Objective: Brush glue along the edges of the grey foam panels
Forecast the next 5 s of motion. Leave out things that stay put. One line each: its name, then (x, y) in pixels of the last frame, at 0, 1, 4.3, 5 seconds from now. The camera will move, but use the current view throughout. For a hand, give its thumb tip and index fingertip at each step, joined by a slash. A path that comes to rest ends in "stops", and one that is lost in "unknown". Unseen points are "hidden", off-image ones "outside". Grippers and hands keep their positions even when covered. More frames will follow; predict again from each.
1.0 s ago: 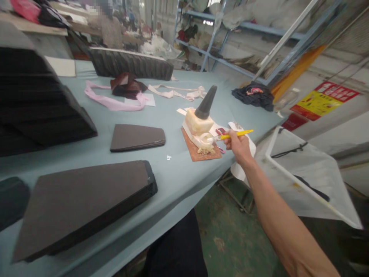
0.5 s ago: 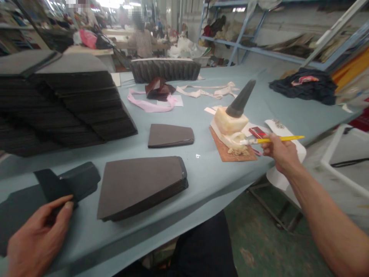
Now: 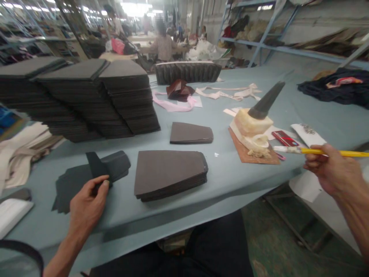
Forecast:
yellow-handled glue brush: (323, 152) (241, 159) (197, 146) (178, 159)
dark tapered fabric piece: (97, 169) (86, 179) (130, 91) (111, 108)
left hand: (107, 183)/(108, 178) (66, 164)/(74, 160) outside unknown
right hand: (311, 140)/(311, 149) (244, 154)/(249, 161) (182, 126)/(180, 144) (146, 149)/(168, 154)

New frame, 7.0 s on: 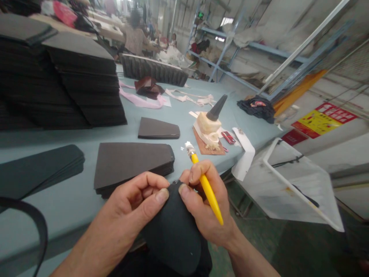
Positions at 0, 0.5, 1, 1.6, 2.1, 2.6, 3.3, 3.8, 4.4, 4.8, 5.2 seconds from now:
yellow-handled glue brush: (203, 180) (203, 183) (202, 192) (202, 199) (209, 193) (209, 193) (206, 196) (201, 201) (203, 208) (194, 211) (198, 214)
dark tapered fabric piece: (174, 227) (180, 223) (172, 242) (176, 250) (181, 231) (186, 233) (183, 231) (181, 234) (176, 233) (175, 240) (172, 238)
left hand: (170, 185)/(166, 197) (164, 199)/(172, 194) (171, 202)/(181, 206) (170, 207)/(176, 219) (173, 209)/(179, 192) (174, 207)/(181, 204) (180, 209)/(187, 216) (177, 212)/(180, 221) (166, 208)/(169, 219) (171, 217)/(173, 227) (164, 217)/(165, 227)
right hand: (179, 186)/(189, 186) (182, 188)/(190, 190) (181, 199)/(186, 200) (180, 207)/(189, 210) (191, 199)/(195, 199) (192, 198)/(197, 201) (188, 204)/(191, 206) (184, 210)/(187, 214) (186, 217)/(187, 222) (178, 220)/(178, 222) (181, 223)/(181, 228)

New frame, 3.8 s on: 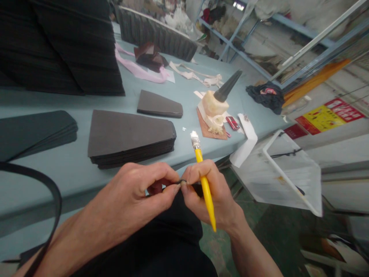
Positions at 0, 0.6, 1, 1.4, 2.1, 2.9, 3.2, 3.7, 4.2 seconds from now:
yellow-handled glue brush: (204, 177) (204, 184) (195, 186) (198, 189) (198, 181) (193, 176) (198, 178) (196, 185) (195, 189)
dark tapered fabric piece: (180, 206) (174, 205) (173, 211) (170, 209) (172, 210) (170, 207) (172, 204) (168, 206) (166, 208)
left hand: (177, 185)/(180, 195) (165, 181)/(167, 192) (170, 190)/(171, 200) (162, 189)/(163, 199) (169, 187)/(167, 197) (169, 188)/(161, 203) (166, 185)/(160, 192) (166, 193)/(162, 209) (164, 198)/(160, 210)
right hand: (184, 184)/(188, 188) (185, 192)/(187, 195) (176, 193)/(178, 194) (180, 197)/(181, 201) (178, 188)/(183, 189) (167, 191)/(186, 180) (173, 187)/(187, 185) (167, 198)/(177, 203) (164, 203)/(172, 217)

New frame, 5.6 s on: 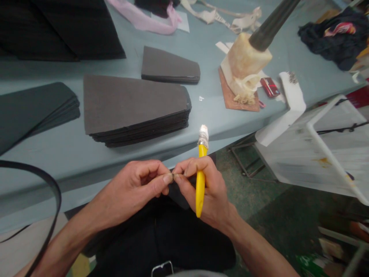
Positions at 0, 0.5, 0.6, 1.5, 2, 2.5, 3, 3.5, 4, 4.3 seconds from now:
yellow-handled glue brush: (201, 169) (200, 165) (201, 164) (199, 165) (200, 166) (204, 165) (215, 161) (204, 165) (205, 162) (204, 161)
dark tapered fabric piece: (178, 195) (177, 192) (178, 192) (175, 193) (177, 193) (180, 187) (187, 180) (181, 191) (182, 185) (179, 182)
left hand: (178, 177)/(170, 190) (170, 176)/(165, 188) (171, 172)/(165, 185) (168, 172)/(173, 180) (165, 175)/(165, 185) (169, 172)/(163, 179) (177, 176)/(169, 173) (185, 169)/(179, 177) (174, 161)/(172, 172) (171, 157)/(166, 172)
right hand: (175, 177)/(186, 179) (174, 173)/(188, 172) (174, 171)/(189, 170) (176, 172)/(184, 176) (176, 172)/(186, 176) (180, 169)/(196, 173) (196, 161)/(210, 166) (182, 167)/(196, 171) (184, 164)/(198, 167) (183, 164)/(196, 168)

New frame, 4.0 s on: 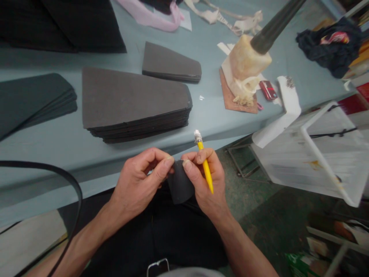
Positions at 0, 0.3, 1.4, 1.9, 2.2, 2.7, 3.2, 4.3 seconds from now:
yellow-handled glue brush: (204, 160) (204, 160) (211, 166) (225, 163) (224, 162) (224, 161) (214, 161) (209, 158)
dark tapered fabric piece: (180, 182) (178, 180) (178, 189) (183, 182) (181, 178) (186, 177) (184, 182) (170, 156)
translucent tape strip: hidden hidden (165, 161) (146, 159) (145, 153) (150, 153) (143, 167) hidden
left hand: (173, 158)/(170, 170) (171, 154)/(165, 170) (173, 152)/(155, 170) (142, 152)/(126, 168) (136, 137)/(130, 157) (138, 134)/(136, 156) (128, 149)/(135, 164) (126, 144)/(120, 150)
right hand: (183, 161)/(197, 165) (182, 161)/(196, 166) (190, 164)/(201, 176) (205, 160)/(218, 168) (205, 158)/(219, 166) (203, 158)/(219, 165) (198, 162)/(209, 166) (190, 165)/(204, 157)

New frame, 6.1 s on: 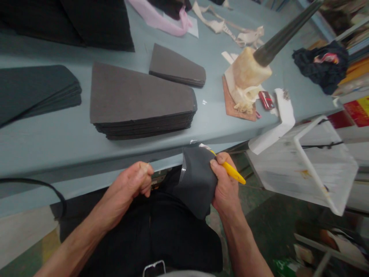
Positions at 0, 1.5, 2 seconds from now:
yellow-handled glue brush: (225, 165) (202, 162) (201, 162)
dark tapered fabric piece: (195, 181) (181, 176) (180, 176)
left hand: (146, 165)/(150, 177) (175, 171)/(163, 176) (173, 171)/(162, 175)
right hand: (211, 161)/(222, 164) (189, 162)/(197, 166) (189, 161)/(196, 166)

